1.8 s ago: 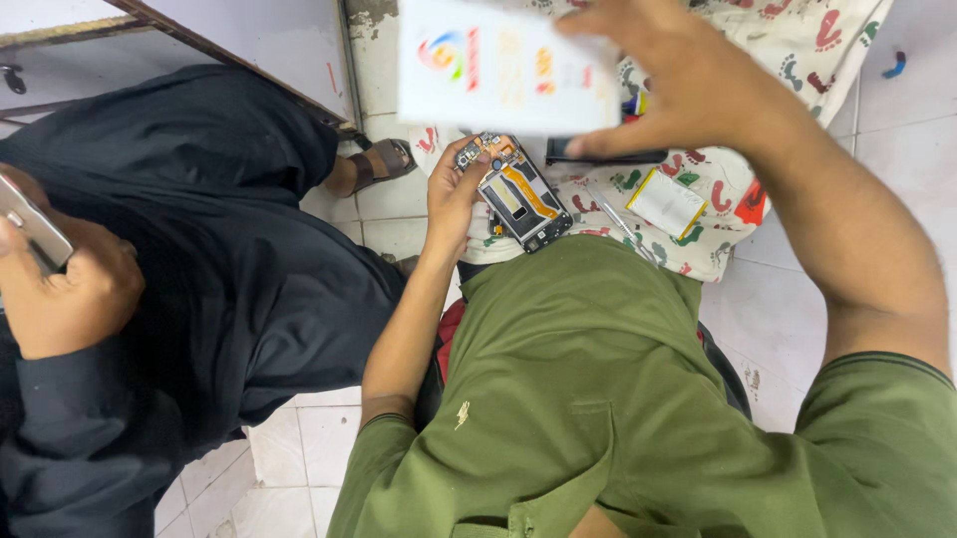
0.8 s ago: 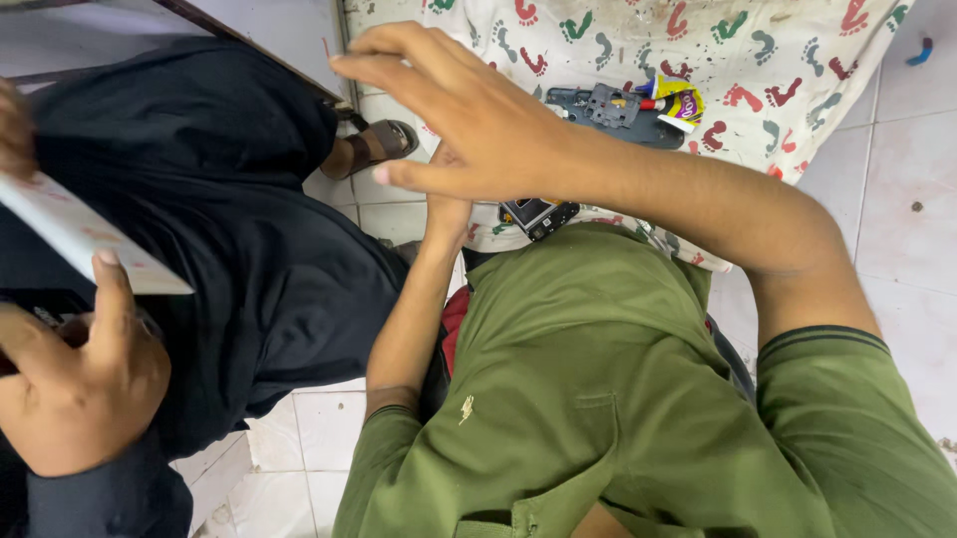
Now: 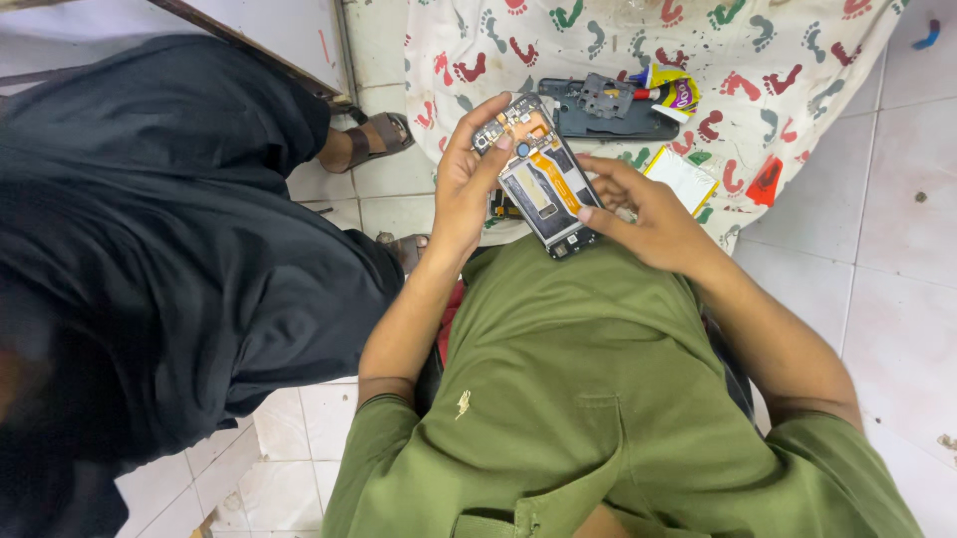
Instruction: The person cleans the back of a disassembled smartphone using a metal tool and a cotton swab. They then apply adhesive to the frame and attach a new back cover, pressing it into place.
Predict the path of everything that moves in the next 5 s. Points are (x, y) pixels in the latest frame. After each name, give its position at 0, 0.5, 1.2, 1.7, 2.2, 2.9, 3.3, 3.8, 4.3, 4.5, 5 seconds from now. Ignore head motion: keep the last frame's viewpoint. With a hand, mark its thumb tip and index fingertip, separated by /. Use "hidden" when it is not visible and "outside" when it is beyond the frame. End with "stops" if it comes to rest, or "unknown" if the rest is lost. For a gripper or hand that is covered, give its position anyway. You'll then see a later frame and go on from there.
disassembled smartphone frame: (541, 176) (578, 195) (569, 198) (566, 197) (555, 227) (555, 238) (513, 220) (543, 246) (549, 254) (547, 254) (561, 241)
metal scalpel: hidden hidden hidden hidden hidden hidden (604, 200) (776, 193) (628, 261) (633, 255) (625, 262)
left hand: (508, 139)/(509, 97) (570, 175)/(559, 117) (552, 170)/(544, 113) (519, 157)/(560, 110) (493, 134)/(571, 131) (527, 143)/(610, 187) (469, 126)/(536, 133) (500, 141)/(579, 164) (519, 155)/(585, 179) (516, 161)/(570, 182) (505, 174)/(554, 180)
right hand: (584, 214)/(578, 160) (607, 268)/(609, 206) (601, 273)/(604, 208) (559, 297)/(563, 229) (609, 287)/(615, 270) (567, 136)/(578, 139) (613, 218)/(626, 205) (714, 197)/(767, 173) (597, 245)/(623, 239) (601, 235)/(613, 222) (587, 243)/(604, 228)

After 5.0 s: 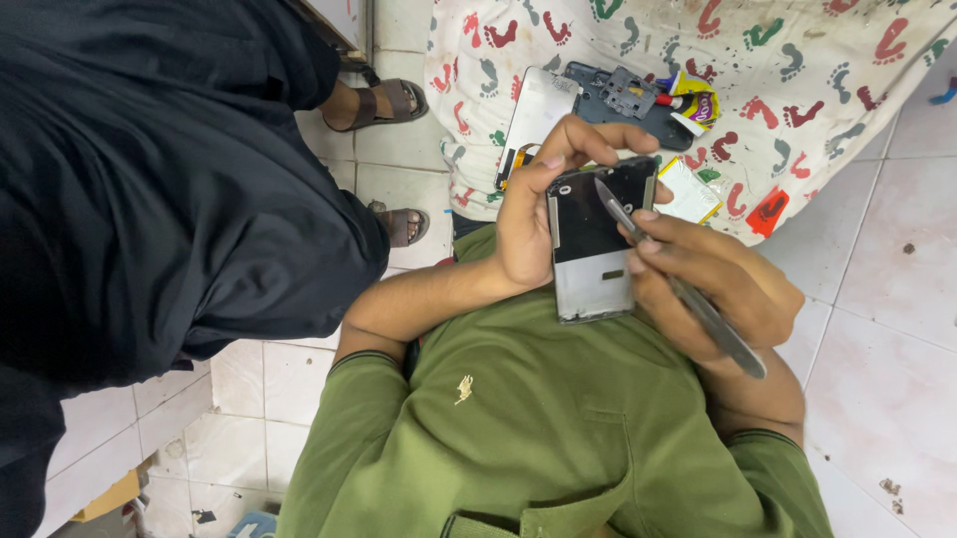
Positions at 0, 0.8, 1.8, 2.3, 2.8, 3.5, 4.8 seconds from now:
disassembled smartphone frame: (598, 242) (614, 212) (609, 215) (611, 209) (612, 209) (612, 210) (595, 263)
metal scalpel: (677, 279) (636, 282) (634, 279) (629, 271) (640, 273) (636, 274) (693, 259)
left hand: (551, 160)/(602, 175) (535, 165)/(584, 175) (542, 166)/(585, 176) (540, 161)/(581, 169) (547, 163)/(587, 173) (547, 165)/(584, 171) (587, 173)/(621, 197)
right hand: (629, 249)/(655, 237) (592, 270)/(624, 260) (594, 267)/(628, 263) (587, 254)/(619, 255) (603, 260)/(638, 257) (601, 259)/(638, 259) (639, 237)/(666, 242)

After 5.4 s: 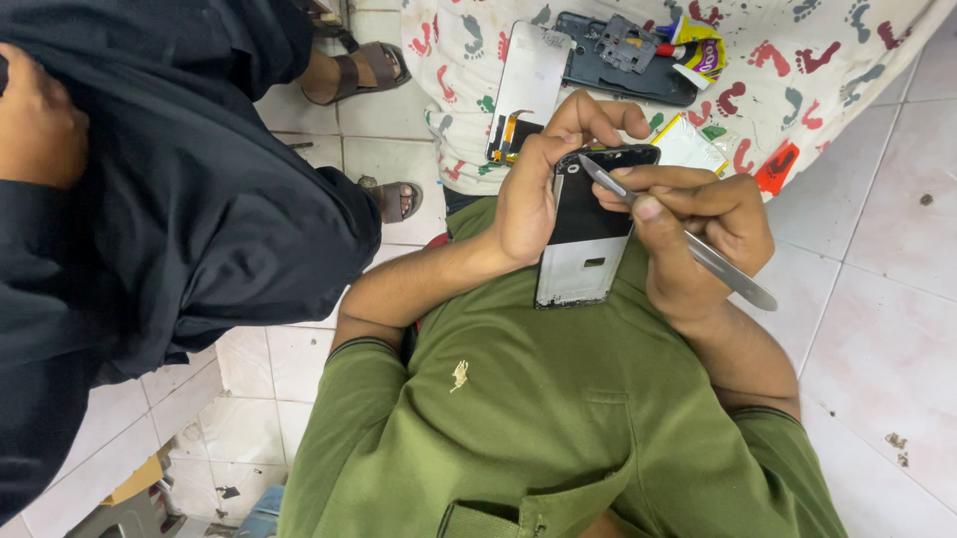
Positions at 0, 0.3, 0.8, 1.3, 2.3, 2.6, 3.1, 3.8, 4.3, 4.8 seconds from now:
disassembled smartphone frame: (592, 229) (537, 187) (433, 130) (487, 208) (502, 234) (501, 232) (522, 211) (581, 219) (647, 230) (653, 240)
metal scalpel: (677, 233) (841, 227) (580, 92) (602, 8) outside outside outside (750, 321) (778, 262) (797, 259)
silver display panel with flex cable: (528, 93) (528, 93) (528, 93) outside outside outside outside hidden hidden hidden
left hand: (562, 135)/(605, 154) (488, 98)/(532, 100) (348, 49)/(396, 32) (488, 119)/(531, 140) (535, 167)/(566, 191) (532, 163)/(565, 187) (501, 111)/(561, 135) (559, 122)/(629, 122) (613, 105)/(703, 112) (621, 128)/(678, 160)
right hand: (654, 198)/(681, 196) (782, 151)/(785, 131) (560, 112)/(583, 96) (551, 12)/(566, 20) outside outside outside/(488, 1) (737, 349)/(709, 352) (704, 226)/(722, 215) (711, 194)/(750, 192)

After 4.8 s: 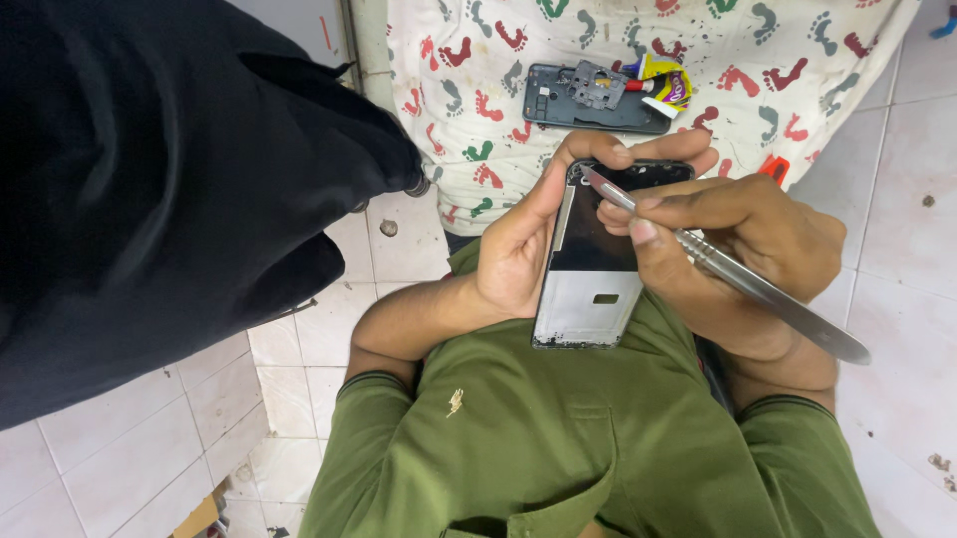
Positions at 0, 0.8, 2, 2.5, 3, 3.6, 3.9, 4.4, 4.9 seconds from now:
disassembled smartphone frame: (598, 257) (582, 236) (584, 199) (581, 180) (584, 153) (580, 141) (588, 154) (578, 138) (571, 121)
metal scalpel: (721, 265) (705, 254) (729, 160) (683, 187) (638, 244) (644, 190) (734, 77) (642, 176) (615, 231)
left hand: (559, 161)/(609, 184) (564, 137)/(610, 170) (561, 88)/(580, 131) (554, 70)/(589, 97) (546, 35)/(591, 67) (546, 31)/(614, 33) (561, 44)/(617, 25) (543, 28)/(618, 28) (533, 17)/(616, 22)
right hand: (637, 212)/(674, 207) (622, 228)/(625, 220) (632, 135)/(646, 132) (595, 184)/(602, 178) (567, 228)/(566, 218) (573, 198)/(576, 194) (640, 71)/(642, 71) (565, 186)/(572, 184) (552, 213)/(550, 209)

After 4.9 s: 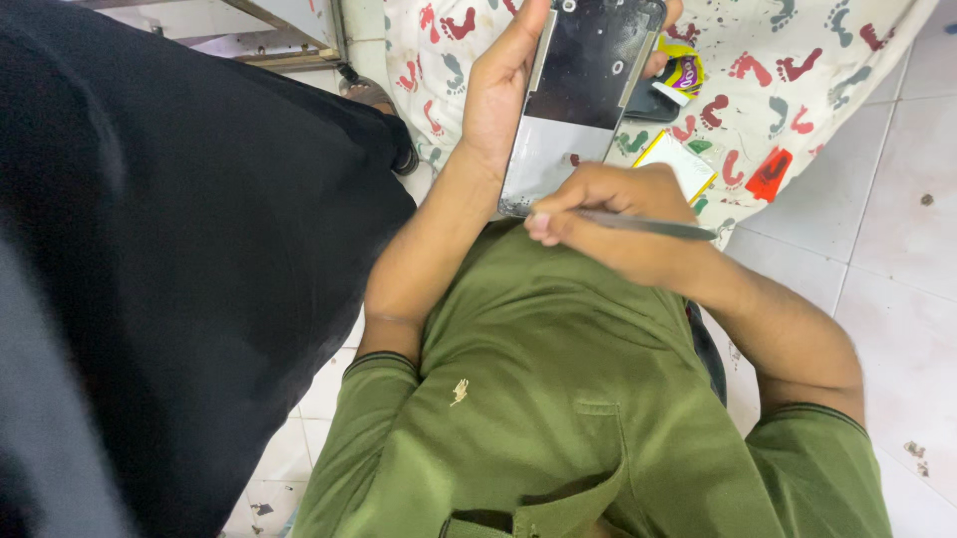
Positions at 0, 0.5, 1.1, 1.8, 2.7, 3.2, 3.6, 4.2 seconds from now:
disassembled smartphone frame: (577, 108) (576, 123) (565, 118) (592, 157) (694, 230) (625, 167) (628, 170) (624, 180)
metal scalpel: (621, 223) (703, 110) (695, 54) (699, 153) (835, 321) (739, 330) (747, 322) (777, 306)
left hand: outside/(628, 4) (557, 3)/(620, 22) (533, 16)/(576, 17) (567, 43)/(629, 43) (579, 58)/(712, 65) (500, 25)/(600, 8) (495, 39)/(597, 4) (481, 59)/outside
right hand: (556, 203)/(553, 199) (620, 85)/(620, 89) (610, 42)/(609, 46) (633, 103)/(641, 95) (811, 309)/(766, 246) (658, 293)/(657, 275) (666, 283)/(662, 275) (702, 273)/(691, 264)

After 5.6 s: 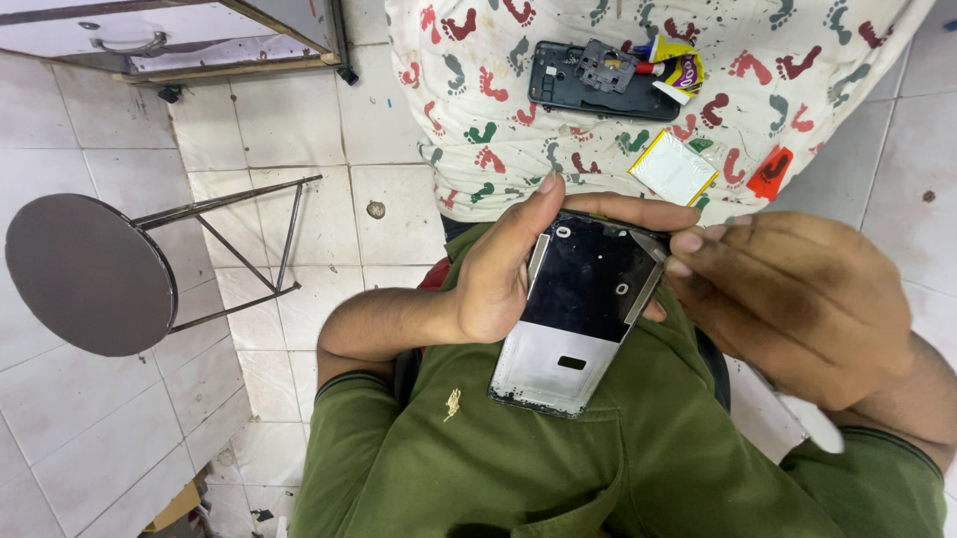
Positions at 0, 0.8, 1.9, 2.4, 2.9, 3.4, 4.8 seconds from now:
disassembled smartphone frame: (577, 314) (577, 315) (579, 280) (579, 267) (578, 269) (572, 273) (569, 278)
metal scalpel: (733, 336) (723, 334) (717, 263) (674, 237) (693, 236) (700, 246) (661, 228)
left hand: (549, 171)/(668, 227) (558, 171)/(676, 225) (592, 192)/(624, 117) (585, 177)/(603, 101) (554, 168)/(609, 107) (570, 182)/(601, 110) (593, 196)/(591, 115)
right hand: (692, 275)/(685, 278) (677, 270)/(681, 265) (642, 215)/(647, 193) (638, 187)/(653, 176) (645, 195)/(674, 185) (638, 204)/(650, 181) (620, 232)/(624, 193)

